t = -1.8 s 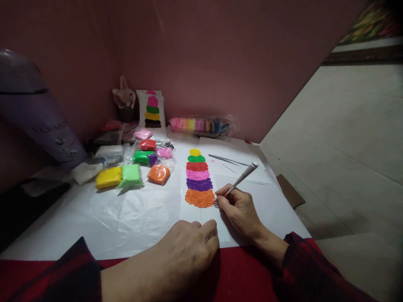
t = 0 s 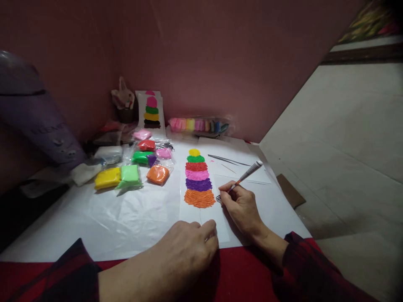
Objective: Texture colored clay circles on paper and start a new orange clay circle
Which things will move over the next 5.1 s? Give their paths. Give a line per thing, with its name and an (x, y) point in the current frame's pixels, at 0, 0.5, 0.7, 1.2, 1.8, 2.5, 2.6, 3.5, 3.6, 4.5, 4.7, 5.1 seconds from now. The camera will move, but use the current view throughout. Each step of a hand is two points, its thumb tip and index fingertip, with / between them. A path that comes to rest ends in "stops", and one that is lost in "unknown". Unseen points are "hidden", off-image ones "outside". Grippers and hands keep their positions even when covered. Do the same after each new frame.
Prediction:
metal fork with white handle: (239, 181) (240, 175) (235, 169) (232, 172) (235, 172) (232, 172) (233, 173) (233, 173) (232, 174) (234, 174) (230, 177) (233, 175)
left hand: (205, 248)/(210, 251) (205, 246)/(209, 250) (205, 242)/(210, 246) (207, 243)/(212, 245) stops
right hand: (222, 190)/(220, 194) (218, 181)/(217, 183) (217, 176)/(216, 181) (214, 181)/(215, 187) (217, 179)/(217, 184) (218, 182)/(218, 189) (218, 183)/(218, 189) (219, 184)/(219, 191) (217, 186)/(218, 192) (219, 185)/(220, 192) (216, 189)/(216, 196) (220, 187)/(220, 194)

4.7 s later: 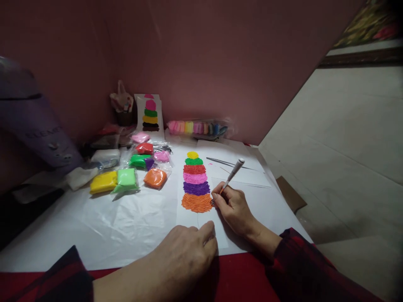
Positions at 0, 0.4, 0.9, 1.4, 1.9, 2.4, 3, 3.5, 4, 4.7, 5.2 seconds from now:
metal fork with white handle: (228, 180) (232, 179) (230, 181) (229, 182) (228, 183) (235, 181) (238, 183) (240, 184) (240, 185) (234, 184) (231, 187)
left hand: (202, 250)/(208, 250) (203, 249)/(208, 250) (202, 250)/(210, 250) (203, 250)/(208, 252) (203, 251)/(209, 251) (203, 248)/(208, 249) (204, 251)/(208, 254) (205, 254)/(208, 261) (205, 253)/(207, 261) (202, 248)/(205, 258) (204, 243)/(208, 247)

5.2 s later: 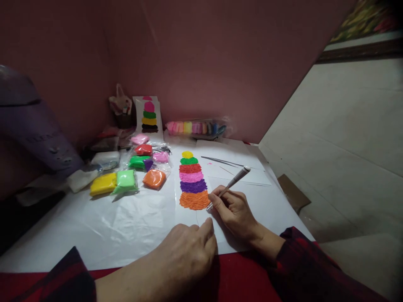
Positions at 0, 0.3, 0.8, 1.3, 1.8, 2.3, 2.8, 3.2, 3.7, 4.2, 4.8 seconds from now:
metal fork with white handle: (229, 186) (226, 189) (226, 187) (228, 183) (189, 213) (171, 187) (177, 193) (178, 192) (177, 191) (174, 189) (177, 191)
left hand: (203, 243)/(207, 246) (204, 249)/(205, 255) (204, 247)/(207, 253) (207, 245)/(208, 256) (196, 214)/(204, 224) (181, 190)/(182, 205) (184, 193)/(186, 207) (186, 191)/(185, 208) (185, 190)/(184, 206) (181, 190)/(181, 205) (184, 191)/(183, 206)
right hand: (211, 194)/(211, 206) (206, 199)/(207, 210) (209, 196)/(211, 206) (216, 192)/(215, 206) (206, 222)/(205, 231) (208, 195)/(208, 212) (207, 198)/(209, 215) (206, 200)/(208, 216) stops

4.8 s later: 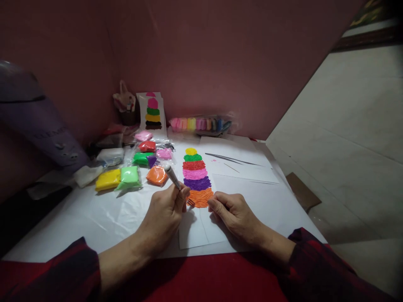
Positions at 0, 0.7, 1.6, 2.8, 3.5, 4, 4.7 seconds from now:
left hand: (187, 188)/(186, 203) (187, 187)/(185, 203) (187, 188)/(185, 206) (181, 184)/(178, 202) (186, 187)/(182, 205) (183, 186)/(181, 199) (193, 190)/(192, 207)

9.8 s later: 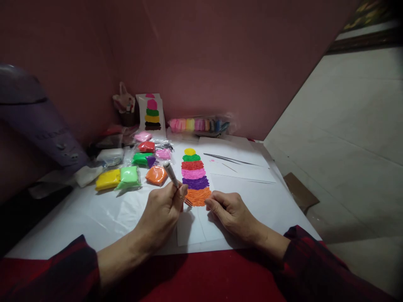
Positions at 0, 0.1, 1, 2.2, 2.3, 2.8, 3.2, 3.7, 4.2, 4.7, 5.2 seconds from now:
metal fork with white handle: (178, 185) (179, 186) (176, 184) (176, 184) (176, 183) (173, 182) (178, 187) (178, 188) (181, 193) (191, 212) (188, 197)
left hand: (186, 186)/(184, 202) (188, 186)/(185, 204) (184, 184)/(180, 201) (184, 184)/(180, 201) (184, 184)/(179, 200) (182, 183)/(179, 201) (188, 189)/(186, 205) (188, 190)/(188, 204) (191, 196)/(196, 204) (204, 216)/(215, 211) (177, 194)/(187, 192)
right hand: (207, 200)/(210, 213) (207, 200)/(209, 213) (207, 200)/(210, 214) (207, 199)/(210, 213) (207, 199)/(210, 212) (207, 199)/(210, 212) (207, 200)/(209, 213) (205, 202)/(215, 208) (212, 199)/(215, 212) (211, 213)/(206, 221) (216, 205)/(215, 218)

